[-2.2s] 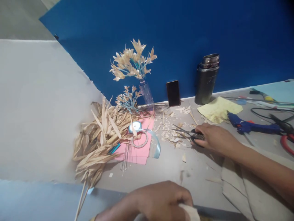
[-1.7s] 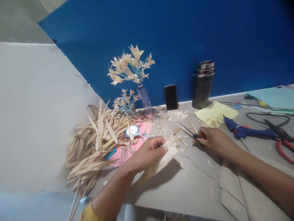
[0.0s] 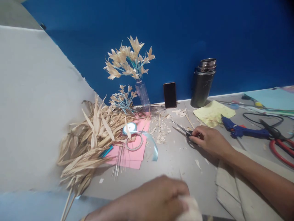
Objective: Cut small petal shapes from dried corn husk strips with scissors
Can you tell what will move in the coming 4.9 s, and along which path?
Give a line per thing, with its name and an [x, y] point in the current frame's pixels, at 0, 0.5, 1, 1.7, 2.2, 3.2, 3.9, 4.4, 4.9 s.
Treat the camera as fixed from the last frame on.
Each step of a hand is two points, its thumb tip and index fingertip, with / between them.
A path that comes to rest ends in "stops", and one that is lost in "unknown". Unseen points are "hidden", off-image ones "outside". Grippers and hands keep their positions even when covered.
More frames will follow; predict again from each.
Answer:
black-handled scissors: [186, 132] [187, 139] stops
pale corn husk strip: [189, 208] [177, 153] [188, 150] [186, 150] [198, 149] [185, 145] [184, 134] [169, 134] [170, 131]
tapered corn husk strip with brown tip: hidden hidden hidden hidden [186, 154] [136, 145] stops
thin wooden stick: [189, 122] [189, 122] [189, 122] [189, 122] [189, 122] [189, 122] [189, 122] [194, 126] [193, 134]
left hand: [188, 189]/[183, 192] [180, 134]/[174, 134] [177, 130]/[172, 134] [183, 138]/[182, 137] [193, 162]/[188, 160] [191, 135]/[185, 143] [187, 136]/[179, 142] [176, 128]/[171, 134] [176, 128]/[171, 133]
right hand: [192, 137]/[195, 139] [184, 136]/[182, 139] [182, 128]/[186, 137] [180, 139]/[185, 143] [190, 133]/[196, 137] [185, 131]/[187, 135] [194, 119]/[196, 129] [198, 129]/[196, 127] [193, 134]/[188, 135]

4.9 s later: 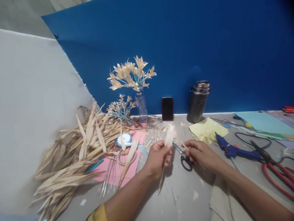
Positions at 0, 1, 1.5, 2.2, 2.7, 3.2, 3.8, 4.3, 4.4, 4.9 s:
pale corn husk strip: [167, 147] [185, 155] [179, 147] [171, 141] [182, 155] [175, 144] [174, 146] [179, 156] [180, 153] [176, 171]
thin wooden stick: [189, 152] [182, 140] [167, 144] [170, 144] [173, 144] [178, 157] [187, 134] [183, 139] [183, 140] [171, 158]
left hand: [173, 145]/[168, 150] [183, 157]/[177, 164] [179, 151]/[173, 159] [172, 144]/[166, 152] [183, 154]/[178, 164] [175, 147]/[169, 155] [177, 147]/[173, 152] [180, 155]/[176, 155] [173, 148]/[172, 144] [178, 164]/[171, 170]
right hand: [190, 152]/[185, 152] [191, 143]/[209, 168] [177, 151]/[182, 166] [193, 137]/[197, 158] [180, 151]/[195, 171] [181, 149]/[187, 168] [190, 143]/[191, 149] [182, 153]/[187, 161] [184, 153]/[189, 162] [181, 164]/[188, 173]

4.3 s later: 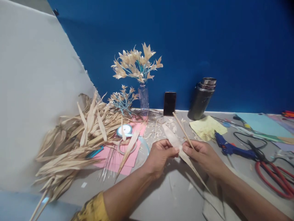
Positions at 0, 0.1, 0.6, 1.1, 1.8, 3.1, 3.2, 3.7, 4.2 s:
pale corn husk strip: [179, 149] [180, 146] [175, 161] [168, 133] [174, 139] [184, 144] [185, 143] [187, 148] [188, 145]
thin wooden stick: [185, 133] [185, 133] [171, 149] [196, 127] [171, 142] [169, 138] [170, 138] [171, 139] [173, 139]
left hand: [181, 147]/[176, 147] [174, 141]/[173, 137] [178, 155]/[171, 160] [160, 130]/[158, 141] [165, 136]/[165, 146] [176, 144]/[175, 155] [177, 145]/[178, 156] [179, 147]/[176, 158] [181, 148]/[182, 160]
right hand: [183, 145]/[186, 153] [184, 146]/[188, 154] [181, 156]/[186, 164] [199, 133]/[194, 133] [175, 146]/[173, 155] [175, 146]/[178, 163] [177, 145]/[181, 165] [194, 136]/[209, 157] [178, 145]/[184, 167]

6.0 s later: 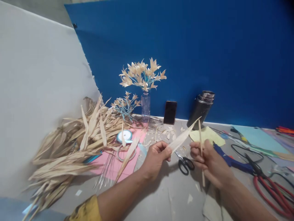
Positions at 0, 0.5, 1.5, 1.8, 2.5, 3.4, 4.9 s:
pale corn husk strip: [180, 140] [180, 154] [174, 168] [172, 174] [171, 185] [168, 189] [182, 159]
thin wooden stick: [202, 153] [194, 156] [186, 155] [184, 156] [184, 161] [180, 167] [194, 152]
left hand: [174, 148]/[169, 153] [178, 155]/[173, 161] [176, 152]/[171, 163] [176, 152]/[173, 163] [181, 156]/[176, 166] [178, 153]/[174, 167] [184, 160]/[178, 169]
right hand: [203, 139]/[193, 145] [181, 156]/[189, 167] [175, 161]/[185, 170] [174, 164]/[186, 173] [174, 168]/[182, 178] [173, 172]/[179, 186] [182, 159]/[190, 172]

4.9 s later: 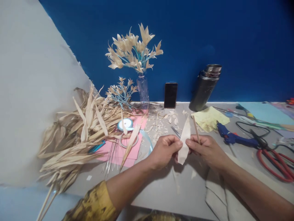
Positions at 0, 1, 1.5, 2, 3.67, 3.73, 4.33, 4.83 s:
black-handled scissors: [176, 133] [176, 133] [176, 133] [176, 133] [196, 130] [195, 131] [207, 128] [190, 139]
pale corn husk strip: [185, 141] [186, 141] [179, 134] [145, 117] hidden [172, 129] [183, 144] [173, 128]
thin wooden stick: [197, 133] [200, 138] [190, 145] [174, 138] [180, 154] stops
left hand: [187, 142]/[181, 151] [186, 141]/[180, 147] [180, 137]/[175, 144] [149, 112]/[148, 120] unknown
right hand: [184, 141]/[193, 152] [184, 143]/[192, 158] [180, 151]/[188, 157] [173, 145]/[170, 141] [189, 141]/[199, 147] [189, 140]/[199, 147] [191, 139]/[193, 138] [184, 154]/[186, 153]

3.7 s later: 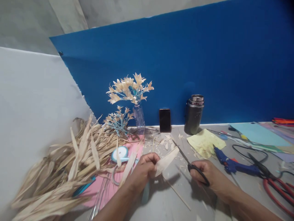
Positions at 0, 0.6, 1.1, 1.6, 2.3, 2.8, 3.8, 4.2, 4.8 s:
black-handled scissors: [189, 165] [198, 162] [183, 176] [185, 178] [182, 190] [192, 170] [190, 171] [195, 169] [195, 169]
pale corn husk strip: [166, 161] [179, 181] [166, 161] [169, 164] [156, 212] [156, 212] hidden hidden hidden
small corn husk piece: hidden hidden hidden hidden [166, 168] [183, 185] [183, 183] [181, 180] [182, 182]
left hand: [156, 172]/[158, 167] [172, 182]/[170, 183] [165, 165]/[160, 169] [168, 169]/[164, 172] [170, 168]/[166, 170] [188, 185]/[184, 193] [183, 179]/[178, 185] [181, 178]/[179, 185] [180, 177]/[176, 183]
right hand: [187, 173]/[200, 181] [189, 172]/[191, 169] [183, 193]/[186, 191] [183, 193]/[195, 193] [188, 201]/[202, 203] [184, 180]/[185, 175] [183, 185]/[184, 178] [190, 187]/[192, 184] [190, 188]/[189, 180]

